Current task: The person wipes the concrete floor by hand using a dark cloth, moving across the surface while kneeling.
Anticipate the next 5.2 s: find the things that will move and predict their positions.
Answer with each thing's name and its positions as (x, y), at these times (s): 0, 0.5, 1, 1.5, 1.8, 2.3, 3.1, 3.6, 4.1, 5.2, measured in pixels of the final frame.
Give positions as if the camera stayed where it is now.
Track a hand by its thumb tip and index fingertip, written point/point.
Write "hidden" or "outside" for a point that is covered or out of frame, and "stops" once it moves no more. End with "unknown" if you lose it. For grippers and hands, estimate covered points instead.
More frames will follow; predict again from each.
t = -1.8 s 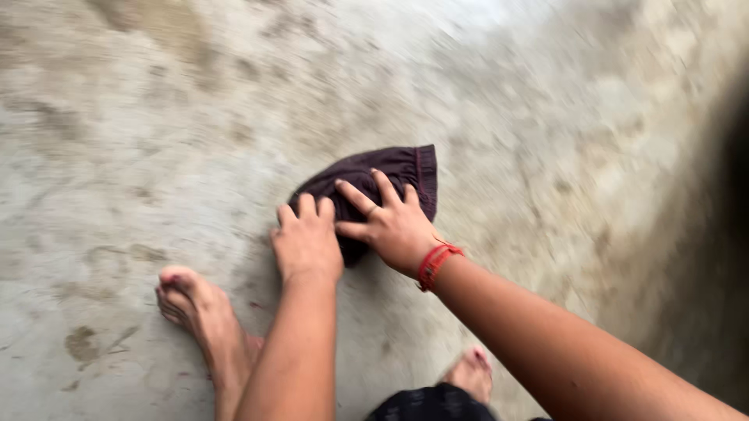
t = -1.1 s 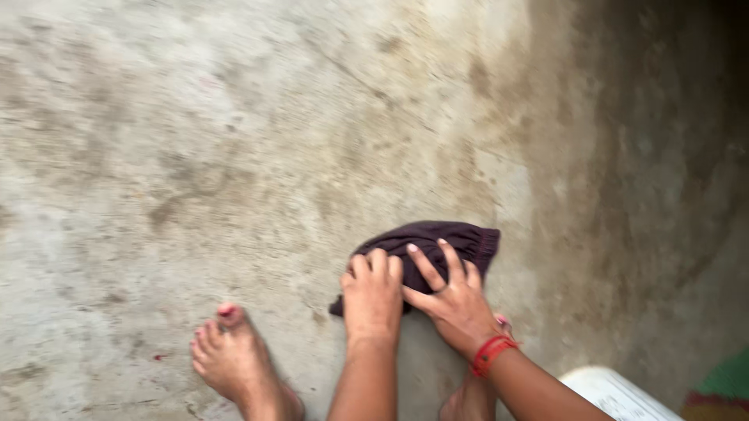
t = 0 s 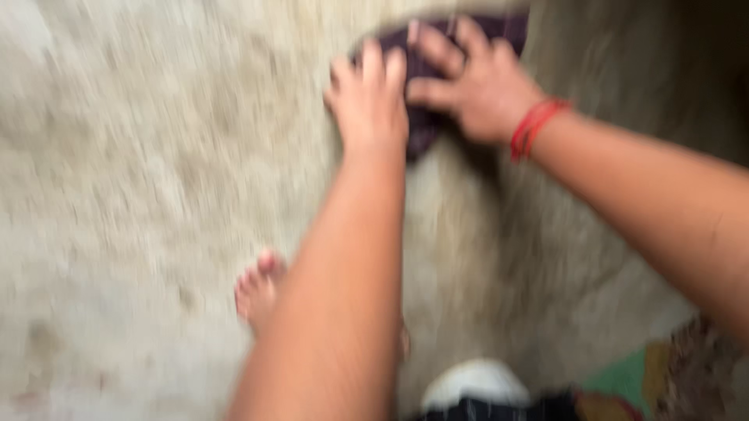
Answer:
dark purple cloth: (435, 64) (433, 107) (445, 63) (552, 141) (644, 141) outside (663, 184) (514, 254) outside (460, 241)
left hand: (388, 105)/(388, 64) (400, 141)/(392, 94) (398, 100)/(397, 70) (515, 163)/(522, 129) (609, 148)/(627, 115) outside (631, 199)/(654, 161) (461, 270)/(481, 231) outside (398, 246)/(410, 212)
right hand: (444, 109)/(401, 103) (447, 145)/(408, 135) (450, 109)/(414, 89) (560, 182)/(537, 166) (642, 173)/(618, 153) outside (645, 230)/(638, 191) (517, 288)/(483, 264) (471, 14)/outside (479, 281)/(427, 261)

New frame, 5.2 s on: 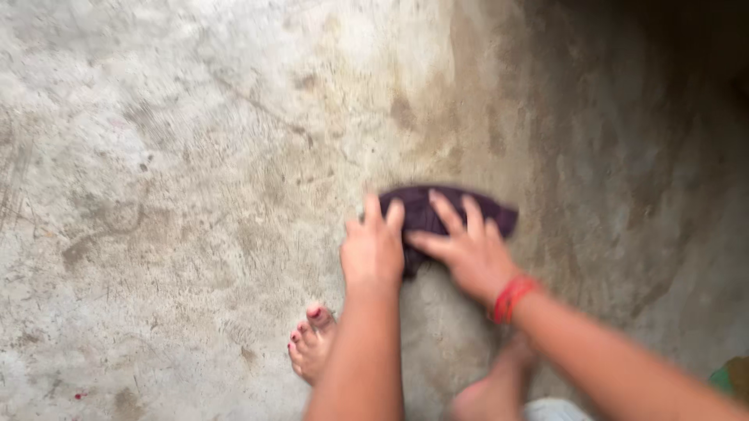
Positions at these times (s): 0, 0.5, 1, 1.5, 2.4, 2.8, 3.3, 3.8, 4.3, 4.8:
dark purple cloth: (435, 220) (390, 134) (409, 208) (250, 356) (70, 222) (95, 415) outside outside outside outside
left hand: (388, 227)/(396, 201) (342, 142)/(352, 121) (363, 206)/(380, 184) (194, 359)/(218, 333) outside outside outside outside outside outside
right hand: (453, 250)/(412, 238) (407, 169)/(366, 155) (401, 254)/(374, 224) (245, 413)/(216, 365) (95, 258)/(30, 240) outside outside outside outside outside

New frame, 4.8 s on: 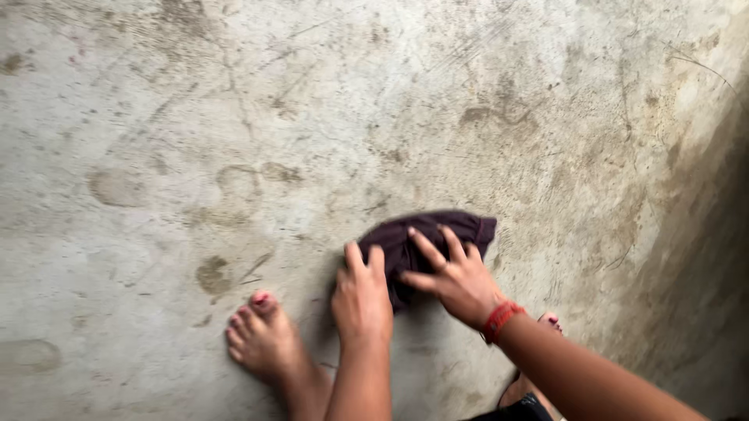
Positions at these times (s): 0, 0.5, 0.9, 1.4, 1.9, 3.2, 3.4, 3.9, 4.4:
dark purple cloth: (419, 248) (247, 73) (202, 37) (189, 30) (196, 5) (332, 242) (293, 230) outside (128, 174)
left hand: (371, 280)/(372, 256) (185, 79)/(159, 67) (141, 35)/(141, 27) (107, 28)/(114, 29) outside (289, 285)/(294, 271) (244, 257)/(247, 237) outside (73, 223)/(76, 206)
right hand: (435, 283)/(403, 276) (262, 98)/(223, 96) (206, 47)/(157, 47) (198, 51)/(155, 50) (180, 23)/(136, 16) (351, 277)/(320, 278) (311, 256)/(275, 254) outside (139, 217)/(106, 208)

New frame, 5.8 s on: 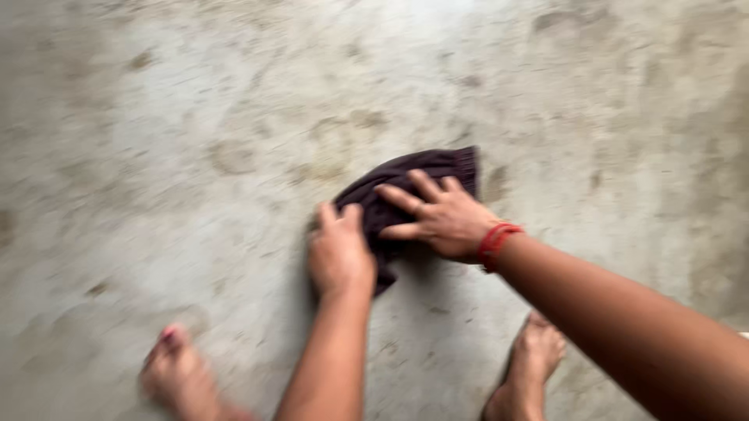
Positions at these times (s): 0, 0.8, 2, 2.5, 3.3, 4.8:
dark purple cloth: (404, 199) (501, 129) (584, 136) (609, 225) (678, 184) (303, 107)
left hand: (350, 240)/(351, 218) (453, 124)/(460, 117) (548, 124)/(548, 125) (571, 227)/(580, 204) (632, 197)/(644, 177) (226, 146)/(228, 91)
right hand: (423, 231)/(383, 232) (498, 171)/(475, 140) (591, 167)/(563, 143) (605, 254)/(580, 229) (681, 224)/(658, 196) (283, 155)/(256, 102)

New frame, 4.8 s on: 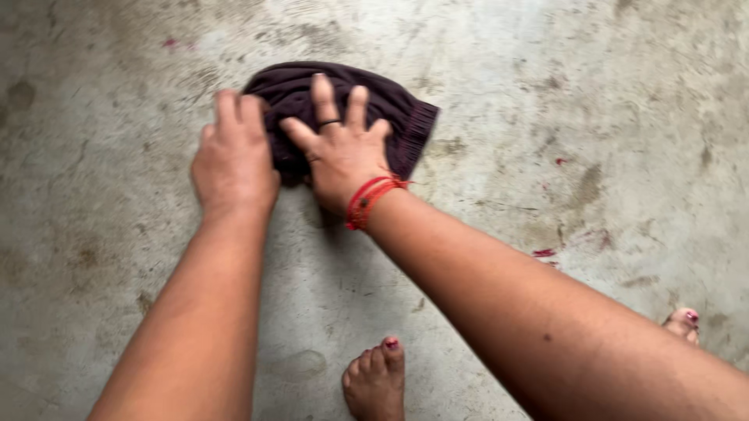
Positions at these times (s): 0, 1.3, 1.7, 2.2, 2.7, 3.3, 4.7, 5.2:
dark purple cloth: (334, 117) (228, 87) (253, 72) outside outside (523, 48) outside (475, 72)
left hand: (263, 162)/(260, 110) (161, 137)/(149, 77) (171, 122)/(151, 24) outside outside (415, 111)/(411, 32) (387, 27)/outside outside
right hand: (316, 167)/(289, 118) (195, 142)/(169, 86) (218, 132)/(189, 79) outside (649, 23)/outside (466, 123)/(437, 66) outside (418, 110)/(365, 82)

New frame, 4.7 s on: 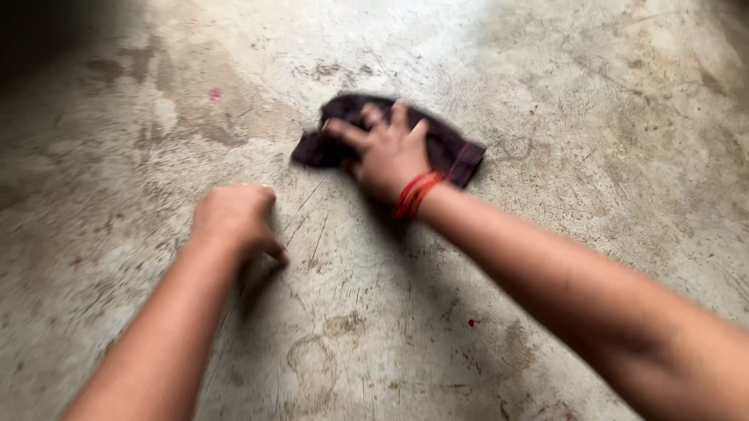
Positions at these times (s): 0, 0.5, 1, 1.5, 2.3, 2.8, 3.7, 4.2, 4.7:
dark purple cloth: (389, 140) (340, 270) (452, 163) (355, 239) (286, 400) (504, 268) (520, 403) (633, 333) (587, 192)
left hand: (282, 258)/(262, 215) (281, 234)/(306, 202) (310, 258)/(310, 197) (269, 303)/(291, 209) outside/(211, 403) (459, 292)/(462, 243) outside/(472, 419) (625, 404)/(616, 347) (541, 208)/(545, 178)
right hand: (347, 166)/(332, 121) (306, 304)/(262, 293) (414, 172)/(406, 131) (314, 266)/(293, 227) outside (492, 306)/(461, 276) outside (651, 384)/(617, 381) (564, 223)/(548, 194)

